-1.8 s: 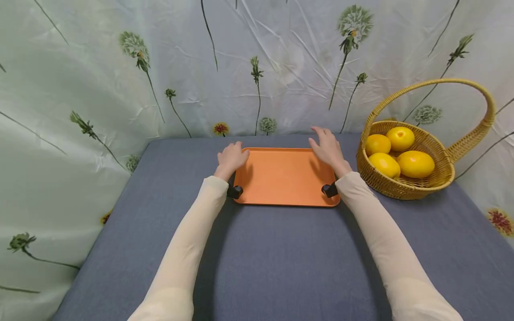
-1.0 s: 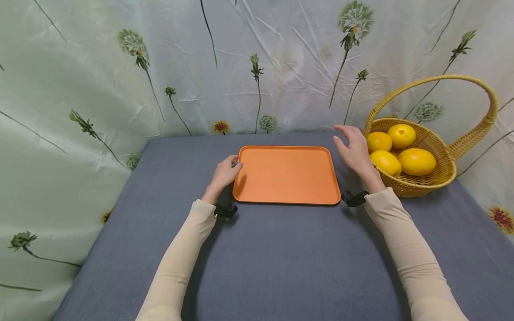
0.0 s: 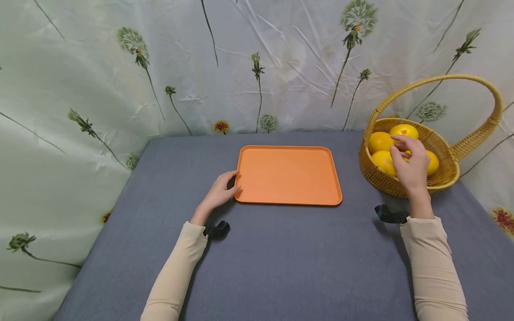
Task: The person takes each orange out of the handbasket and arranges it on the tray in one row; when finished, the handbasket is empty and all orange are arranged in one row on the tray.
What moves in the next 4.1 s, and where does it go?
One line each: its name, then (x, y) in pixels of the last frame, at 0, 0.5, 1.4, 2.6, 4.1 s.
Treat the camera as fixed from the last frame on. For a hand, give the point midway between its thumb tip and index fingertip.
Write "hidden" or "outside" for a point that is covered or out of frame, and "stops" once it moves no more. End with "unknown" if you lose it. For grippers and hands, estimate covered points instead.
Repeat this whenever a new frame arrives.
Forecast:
yellow-orange round orange: (386, 164) (386, 164) (386, 164) (387, 164) (393, 151)
right hand: (391, 141) (388, 151) (378, 161) (384, 157) (399, 143)

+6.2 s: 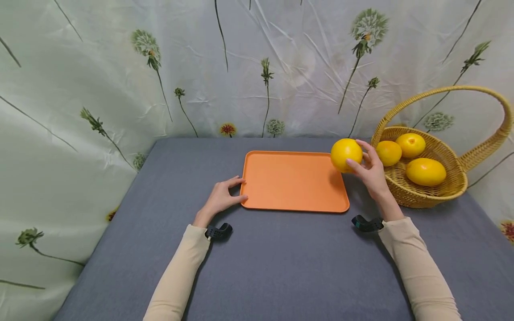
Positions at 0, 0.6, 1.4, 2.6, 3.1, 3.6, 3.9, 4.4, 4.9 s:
yellow-orange round orange: (346, 155) (323, 151) (300, 153) (282, 155) (275, 153) (268, 153) (263, 153) (258, 154) (255, 154)
right hand: (351, 150) (325, 144) (297, 146) (279, 146) (270, 145) (264, 144) (261, 146) (257, 146) (255, 148)

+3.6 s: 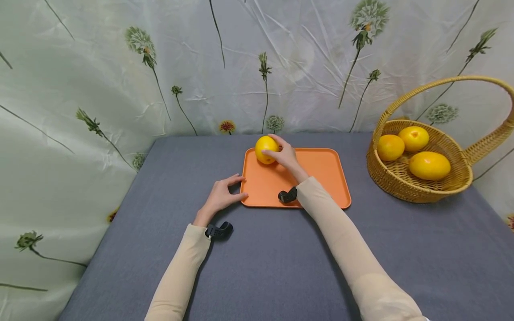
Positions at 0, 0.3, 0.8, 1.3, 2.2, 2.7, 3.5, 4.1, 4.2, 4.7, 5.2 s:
yellow-orange round orange: (267, 150) (262, 151) (257, 151) stops
right hand: (263, 141) (260, 143) (256, 143) (254, 145) (257, 145) (265, 145) (287, 144) (302, 146) (306, 146) (328, 146) (358, 142)

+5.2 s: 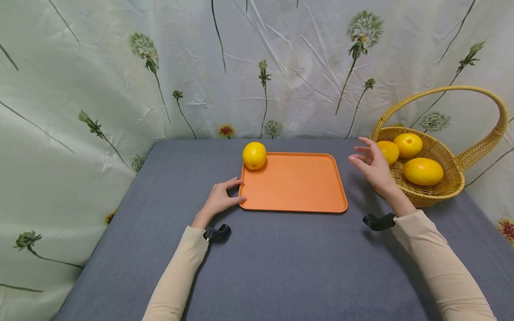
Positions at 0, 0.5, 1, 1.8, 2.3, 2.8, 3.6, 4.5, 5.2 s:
right hand: (354, 146) (380, 144) (395, 139) (393, 141) (384, 144) (382, 145) (384, 145) (390, 144) (393, 145)

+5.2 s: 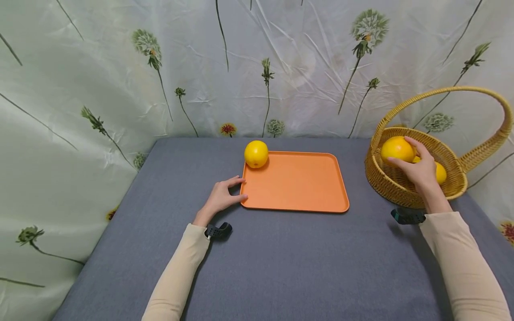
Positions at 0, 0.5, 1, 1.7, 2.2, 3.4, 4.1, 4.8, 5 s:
yellow-orange round orange: (397, 152) (398, 152) (398, 151) (389, 149) (376, 145) (336, 142) (316, 146) (299, 152) (295, 153)
right hand: (396, 145) (399, 147) (399, 148) (390, 147) (377, 143) (335, 139) (313, 143) (295, 149) (290, 151)

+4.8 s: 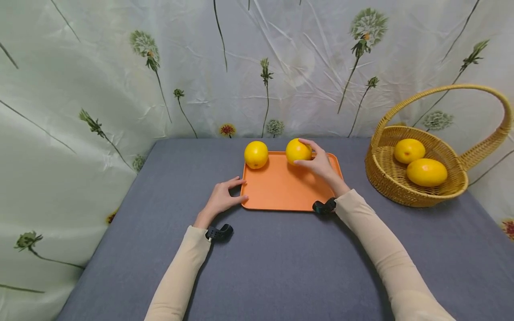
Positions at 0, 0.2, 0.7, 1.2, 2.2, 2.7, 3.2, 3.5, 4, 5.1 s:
yellow-orange round orange: (299, 152) (295, 153) (289, 154) (287, 154) (279, 153) stops
right hand: (295, 150) (290, 151) (284, 152) (282, 152) (277, 151) (280, 151) (296, 154) (308, 153) (325, 153) (385, 150)

